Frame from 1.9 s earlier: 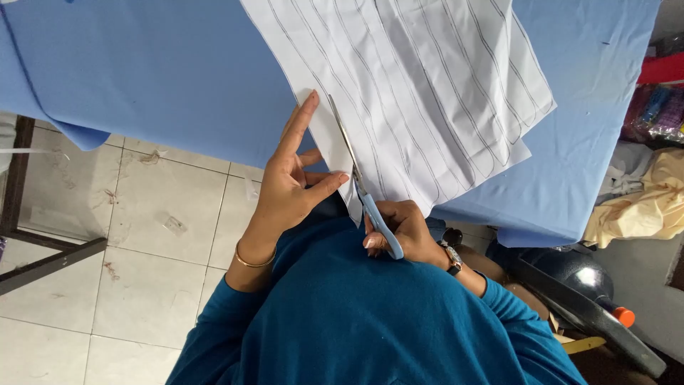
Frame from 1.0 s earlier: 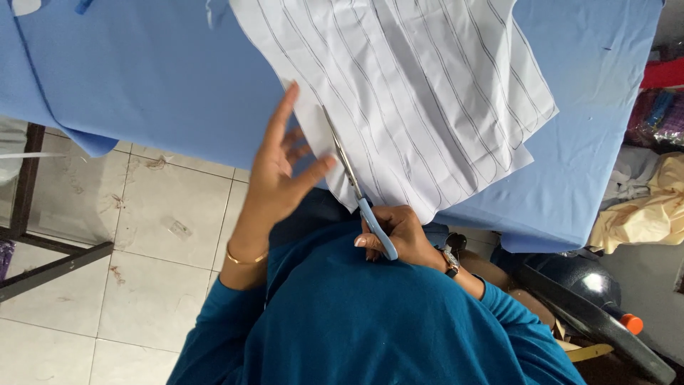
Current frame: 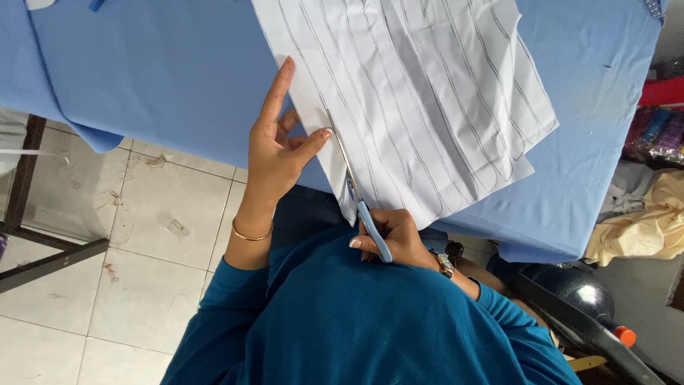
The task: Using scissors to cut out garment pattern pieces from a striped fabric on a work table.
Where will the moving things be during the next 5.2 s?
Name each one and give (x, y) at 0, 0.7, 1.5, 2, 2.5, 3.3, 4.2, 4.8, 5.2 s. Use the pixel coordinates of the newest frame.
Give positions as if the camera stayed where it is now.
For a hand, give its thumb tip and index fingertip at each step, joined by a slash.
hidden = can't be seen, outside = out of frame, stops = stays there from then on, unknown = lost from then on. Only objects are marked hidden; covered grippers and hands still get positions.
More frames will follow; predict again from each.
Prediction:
scissors with light blue handles: (354, 190) (351, 187) (348, 182) stops
white fabric with drawn pattern lines: (411, 98) (409, 95) (403, 88) (400, 86) (398, 86) stops
left hand: (327, 131)/(289, 67) (328, 133)/(289, 65) (327, 141)/(288, 72) (321, 145)/(285, 78) (305, 118)/(278, 56) (310, 126)/(277, 57) (316, 136)/(275, 63) stops
right hand: (353, 246)/(362, 240) (348, 242)/(362, 239) (339, 233)/(354, 240) (338, 230)/(351, 236) (335, 227)/(349, 234) (335, 229)/(348, 238) (341, 232)/(354, 236) stops

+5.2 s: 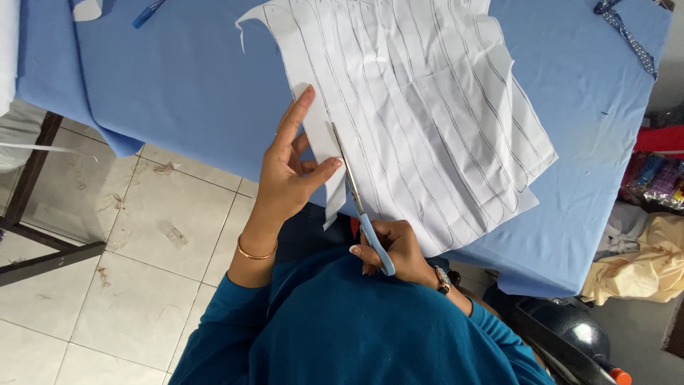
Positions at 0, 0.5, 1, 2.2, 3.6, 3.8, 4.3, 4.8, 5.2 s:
scissors with light blue handles: (358, 202) (353, 198) (354, 198) (354, 197) (359, 190) (359, 189) (352, 186) stops
left hand: (336, 160)/(309, 94) (323, 120)/(299, 69) (325, 127)/(297, 71) (331, 136)/(300, 74) (336, 143)/(307, 77) (338, 145)/(310, 79) (338, 130)/(307, 62) (324, 94)/(288, 30) (325, 106)/(285, 35)
right hand: (349, 250)/(362, 256) (346, 244)/(358, 248) (348, 249)/(359, 249) (347, 243)/(357, 246) (350, 235)/(363, 246) (350, 233)/(361, 244) (346, 232)/(356, 237) (346, 239)/(360, 240) (347, 242)/(359, 241)

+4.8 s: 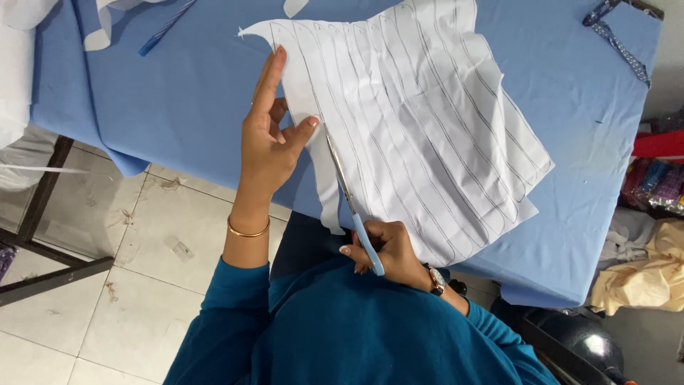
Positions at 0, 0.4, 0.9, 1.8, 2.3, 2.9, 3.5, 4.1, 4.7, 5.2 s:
left hand: (317, 113)/(280, 54) (317, 124)/(278, 59) (320, 129)/(278, 62) (321, 136)/(277, 71) (322, 138)/(278, 72) (322, 139)/(280, 73) (327, 146)/(284, 80) (329, 148)/(286, 82) (331, 151)/(288, 87) (311, 109)/(288, 55)

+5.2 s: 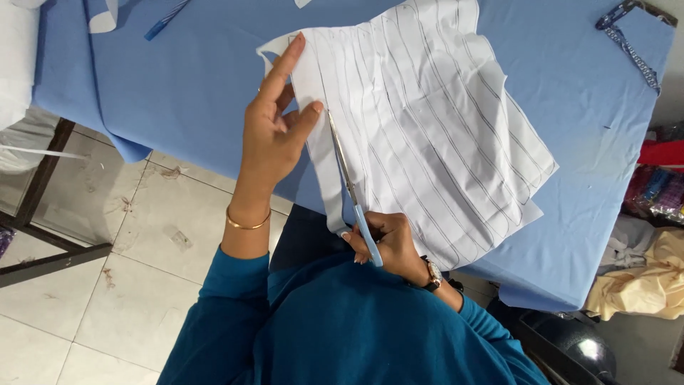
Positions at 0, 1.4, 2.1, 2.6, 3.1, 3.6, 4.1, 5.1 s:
scissors with light blue handles: (351, 190) (352, 189) (350, 186) (350, 182) (348, 179) (350, 176) (341, 163) (344, 155)
white fabric with drawn pattern lines: (419, 133) (415, 133) (414, 135) (416, 134) (415, 135) (416, 135) (407, 140) (413, 134)
left hand: (320, 101)/(299, 44) (329, 117)/(296, 56) (327, 123)/(294, 61) (331, 126)/(298, 63) (330, 128)/(298, 66) (329, 131)/(301, 68) (315, 113)/(286, 58) (297, 79)/(260, 42)
right hand: (343, 236)/(354, 241) (341, 235)/(351, 241) (340, 232)/(350, 239) (339, 232)/(350, 238) (338, 230)/(352, 237) (340, 226)/(353, 235) (334, 213)/(345, 219) (337, 203)/(345, 207)

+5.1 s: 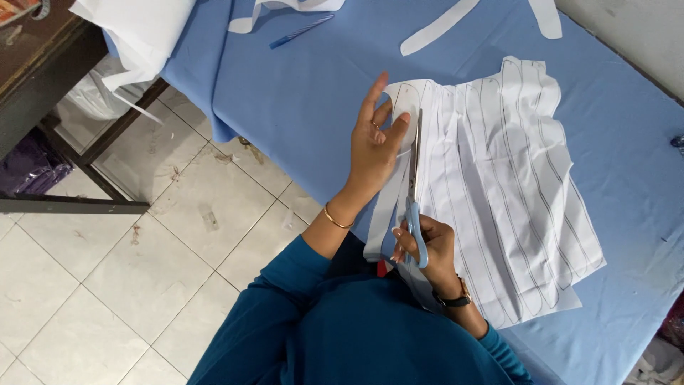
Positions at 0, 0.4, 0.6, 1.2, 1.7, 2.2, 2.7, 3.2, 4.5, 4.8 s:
scissors with light blue handles: (411, 190) (410, 189) (415, 189) (413, 186) (414, 190) (417, 193) (422, 192) stops
white fabric with drawn pattern lines: (486, 190) (486, 191) (488, 190) (486, 188) (504, 180) stops
left hand: (398, 116)/(376, 78) (402, 106)/(383, 97) (403, 105)/(388, 101) (403, 105)/(406, 114) (408, 112)/(407, 131) (410, 113)/(405, 131) (414, 121)/(406, 139) (415, 127)/(409, 143) (422, 136)/(413, 152) (422, 135)/(411, 152)
right hand: (393, 230)/(397, 237) (392, 228)/(396, 235) (395, 228)/(398, 236) (392, 229)/(397, 238) (390, 242)/(399, 241) (393, 244)/(404, 244) (400, 252)/(407, 247) (396, 250)/(405, 248) (403, 245)/(410, 245) (402, 241)/(409, 246)

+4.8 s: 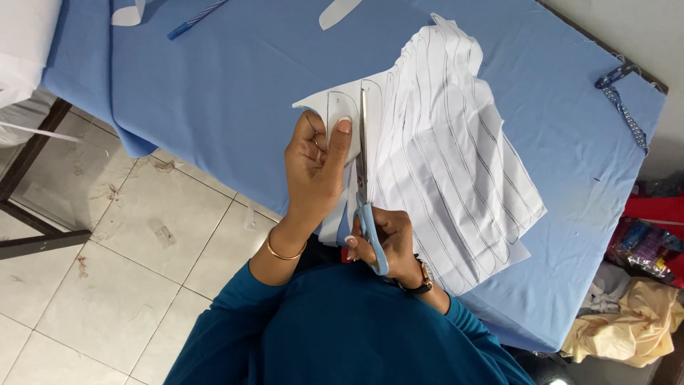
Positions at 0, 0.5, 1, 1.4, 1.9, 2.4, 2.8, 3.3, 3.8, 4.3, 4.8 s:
scissors with light blue handles: (362, 184) (365, 183) (363, 182) (367, 180) (365, 183) (368, 182) (368, 184) (377, 182) (384, 181) (393, 179) (379, 182)
left hand: (341, 124)/(335, 143) (339, 123)/(333, 143) (336, 122)/(331, 141) (344, 126)/(334, 147) (342, 129)/(333, 148) (338, 119)/(331, 141) (336, 123)/(330, 143) (335, 120)/(328, 139) (330, 123)/(325, 137) (329, 126)/(323, 139) (324, 116)/(323, 127)
right hand: (345, 238)/(354, 240) (349, 236)/(359, 240) (348, 236)/(357, 242) (349, 237)/(358, 241) (350, 241)/(358, 245) (355, 237)/(363, 243) (358, 239)/(367, 246) (372, 236)/(383, 244) (386, 232)/(398, 240) (405, 231)/(415, 235) (383, 236)/(392, 241)

